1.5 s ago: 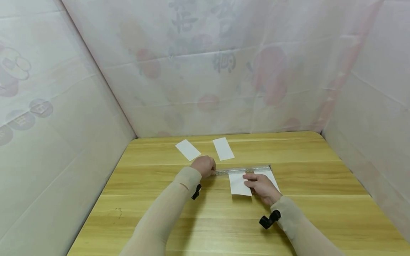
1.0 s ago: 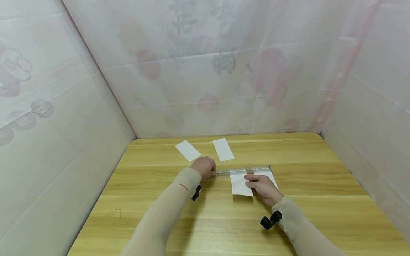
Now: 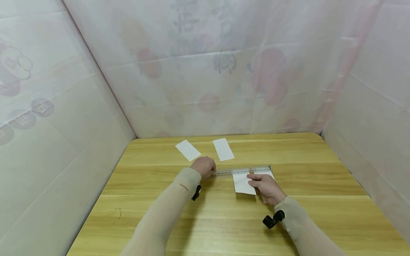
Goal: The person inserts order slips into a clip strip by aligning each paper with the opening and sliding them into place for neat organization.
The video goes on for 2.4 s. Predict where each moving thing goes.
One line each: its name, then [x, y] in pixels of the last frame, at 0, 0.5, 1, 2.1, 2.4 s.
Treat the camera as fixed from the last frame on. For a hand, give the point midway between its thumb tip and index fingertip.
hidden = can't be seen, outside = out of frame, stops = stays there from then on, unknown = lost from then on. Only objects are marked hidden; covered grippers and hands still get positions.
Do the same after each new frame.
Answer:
right hand: [255, 179] [257, 178] [258, 179] [259, 178] [263, 184]

